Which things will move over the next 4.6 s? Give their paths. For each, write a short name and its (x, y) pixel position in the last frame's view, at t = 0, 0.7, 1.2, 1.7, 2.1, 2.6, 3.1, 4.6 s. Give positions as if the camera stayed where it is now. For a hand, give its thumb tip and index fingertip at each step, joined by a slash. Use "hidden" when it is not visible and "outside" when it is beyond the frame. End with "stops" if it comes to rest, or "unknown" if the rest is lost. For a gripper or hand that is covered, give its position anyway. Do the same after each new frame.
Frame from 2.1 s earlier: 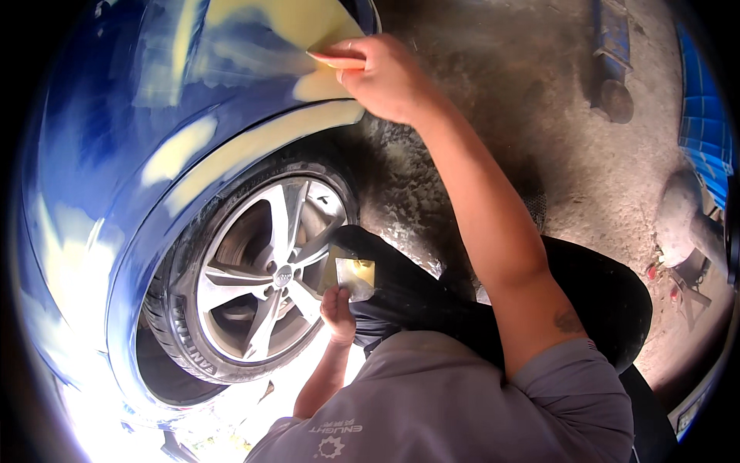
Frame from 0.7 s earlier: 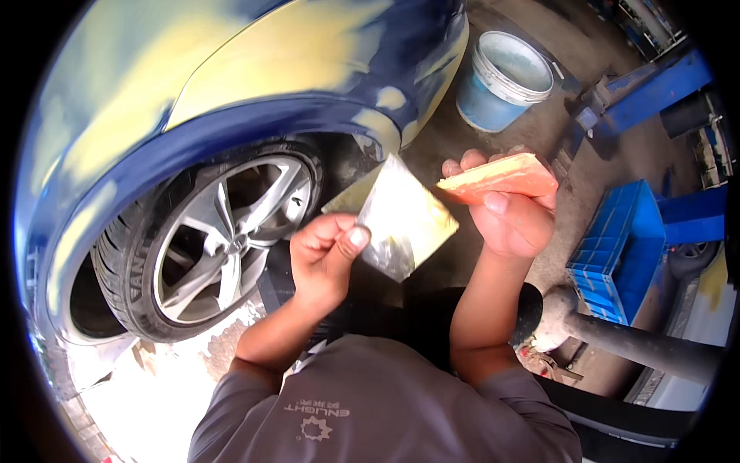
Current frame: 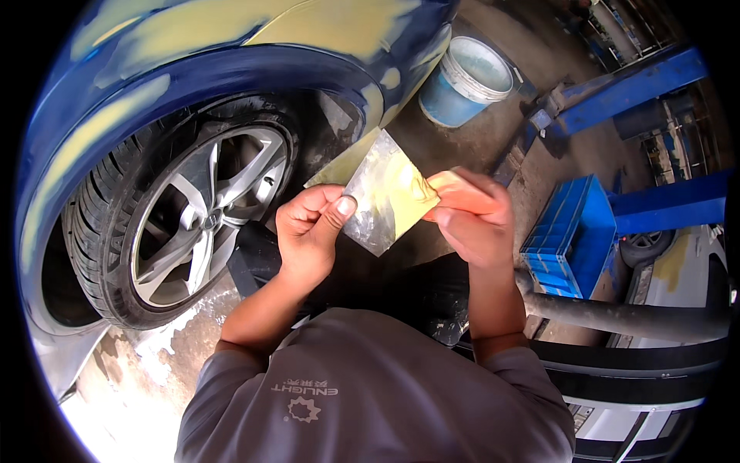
orange plastic spreader: (460, 194) (504, 185) (470, 216) (464, 276) (460, 217) (381, 205) (315, 201) (183, 223)
metal scraper with yellow putty blob: (387, 193) (377, 202) (344, 214) (313, 238) (325, 227) (351, 247) (351, 238) (228, 214)
putty-stained metal scraper: (341, 166) (412, 192) (369, 221) (338, 241) hidden hidden hidden (396, 186)
left hand: (346, 202)/(353, 198) (353, 197)/(360, 196) (323, 211)/(331, 210) (296, 236)/(301, 238) (300, 228)/(305, 230) (321, 252)/(323, 250) (324, 245)/(327, 244) (218, 244)/(216, 236)
right hand: (448, 209)/(441, 180) (524, 195)/(512, 139) (476, 220)/(480, 187) (467, 279)/(469, 266) (462, 222)/(474, 210) (382, 214)/(370, 203) (362, 195)/(361, 195) (407, 180)/(397, 157)

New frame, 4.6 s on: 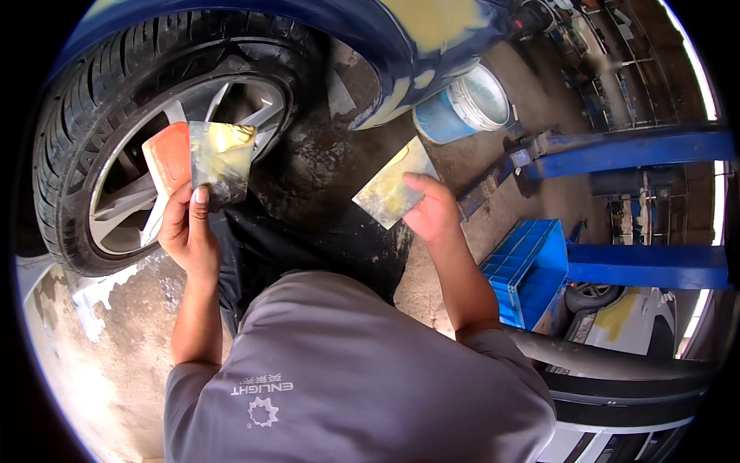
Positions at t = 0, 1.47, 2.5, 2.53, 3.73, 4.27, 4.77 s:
orange plastic spreader: (169, 156) (304, 150) (261, 171) (261, 171) (255, 184) stops
metal scraper with yellow putty blob: (221, 161) (342, 165) (291, 180) (292, 180) (285, 183) stops
putty-stained metal scraper: (395, 183) (417, 146) (476, 131) (496, 141) (448, 88) (458, 88) (451, 88)
left hand: (200, 192)/(199, 181) (313, 180)/(319, 178) (273, 193)/(277, 190) (273, 193)/(277, 190) (268, 198)/(272, 197) unknown
right hand: (408, 179)/(404, 155) (428, 148)/(419, 128) (482, 147)/(483, 160) (483, 143)/(481, 157) (436, 104)/(435, 102) (443, 93)/(444, 95) (438, 99)/(437, 101)

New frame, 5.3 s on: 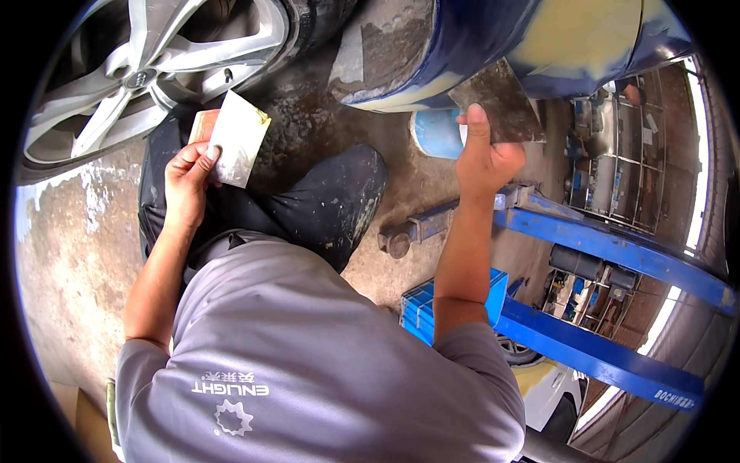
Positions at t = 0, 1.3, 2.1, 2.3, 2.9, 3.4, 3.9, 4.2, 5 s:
putty-stained metal scraper: (497, 104) (488, 107) (514, 115) (513, 106) (545, 113) (489, 109) (524, 123) (494, 122) (514, 125)
right hand: (473, 109)/(471, 109) (467, 113)/(467, 113) (487, 121)/(488, 123) (485, 113)/(486, 113) (518, 114)/(518, 116) (469, 115)/(467, 112) (501, 117)/(497, 125) (477, 124)/(474, 130) (493, 129)/(488, 132)

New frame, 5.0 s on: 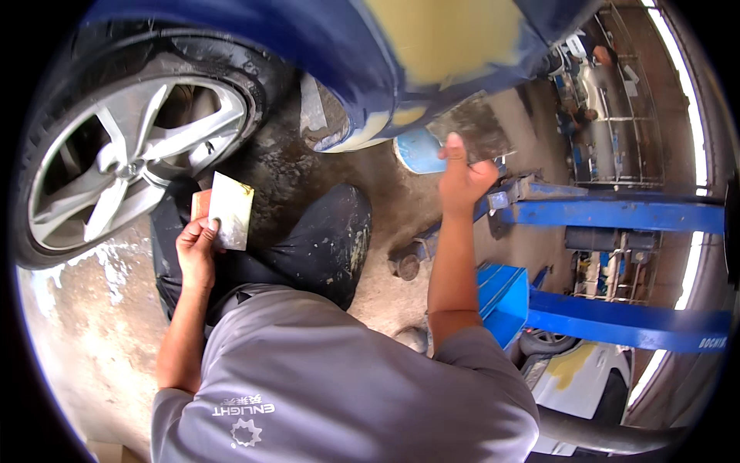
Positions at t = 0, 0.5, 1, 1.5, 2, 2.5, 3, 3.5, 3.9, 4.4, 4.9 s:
orange plastic spreader: (201, 206) (184, 204) (195, 206) (222, 214) (203, 204) (234, 209) (265, 214) (240, 196) (290, 246) (303, 263) (394, 328)
metal scraper with yellow putty blob: (230, 211) (216, 221) (226, 230) (249, 243) (231, 231) (258, 233) (279, 266) (249, 237) (282, 299) (272, 310) (263, 268)
putty-stained metal scraper: (472, 130) (387, 219) (373, 254) (413, 293) (381, 275) (379, 271) (333, 301) (264, 274) (306, 241) (283, 238) (256, 233)
left hand: (213, 222)/(217, 221) (195, 230)/(201, 234) (206, 234)/(212, 241) (225, 241)/(229, 249) (205, 232)/(211, 238) (231, 238)/(235, 236) (252, 257)/(256, 254) (224, 234)/(229, 226) (262, 282)/(267, 278) (257, 287)/(261, 284) (240, 255)/(243, 250)
right hand: (452, 140)/(449, 144) (383, 223)/(369, 218) (397, 247)/(390, 236) (424, 296)/(422, 287) (392, 283)/(410, 267) (396, 277)/(430, 267) (337, 320)/(343, 302) (276, 279)/(279, 268) (296, 247)/(285, 247) (311, 268)/(292, 259) (391, 329)/(393, 327)

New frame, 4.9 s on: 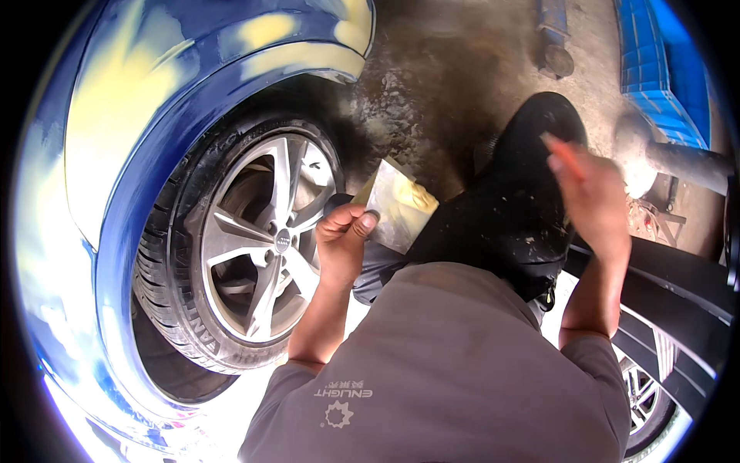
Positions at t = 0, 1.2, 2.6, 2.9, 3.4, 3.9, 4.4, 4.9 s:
orange plastic spreader: (563, 155) (423, 161) (362, 87) (369, 81) (368, 81) (369, 85) (355, 90) (364, 92)
metal scraper with yellow putty blob: (400, 206) (331, 185) (275, 270) (278, 269) (278, 265) stops
putty-stained metal scraper: (367, 191) (282, 192) (242, 218) stops
left hand: (371, 217)/(371, 211) (313, 219)/(308, 216) (243, 274)/(244, 266) (245, 272)/(247, 264) (248, 270)/(250, 260) stops
right hand: (559, 160)/(562, 153) (408, 175)/(405, 157) (356, 91)/(354, 82) (359, 84)/(355, 78) (359, 83)/(357, 75) (363, 82)/(362, 75) (345, 96)/(345, 87) (364, 79)/(359, 75)

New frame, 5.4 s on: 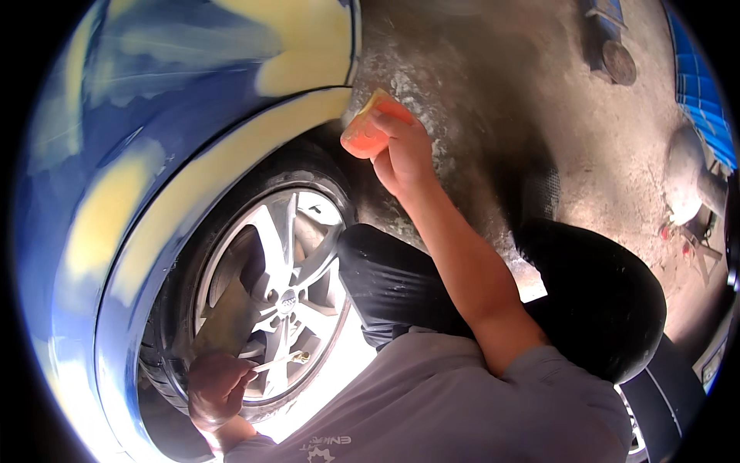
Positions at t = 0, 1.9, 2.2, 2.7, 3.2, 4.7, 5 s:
orange plastic spreader: (372, 125) (279, 192) (359, 132) (254, 214) (309, 188) (371, 254) (380, 316)
metal scraper with yellow putty blob: (281, 361) (283, 365) (281, 357) (287, 361) (288, 366) (300, 358) (292, 356)
left hand: (250, 375)/(247, 372) (257, 377)/(251, 373) (259, 375)/(253, 371) (260, 372)/(255, 365) (260, 379)/(255, 370) (273, 362)/(275, 354) (265, 361)/(267, 357)
right hand: (377, 114)/(373, 103) (251, 201)/(247, 196) (350, 132)/(345, 129) (224, 232)/(217, 219) (297, 199)/(288, 195) (371, 250)/(364, 211) (398, 317)/(386, 295)

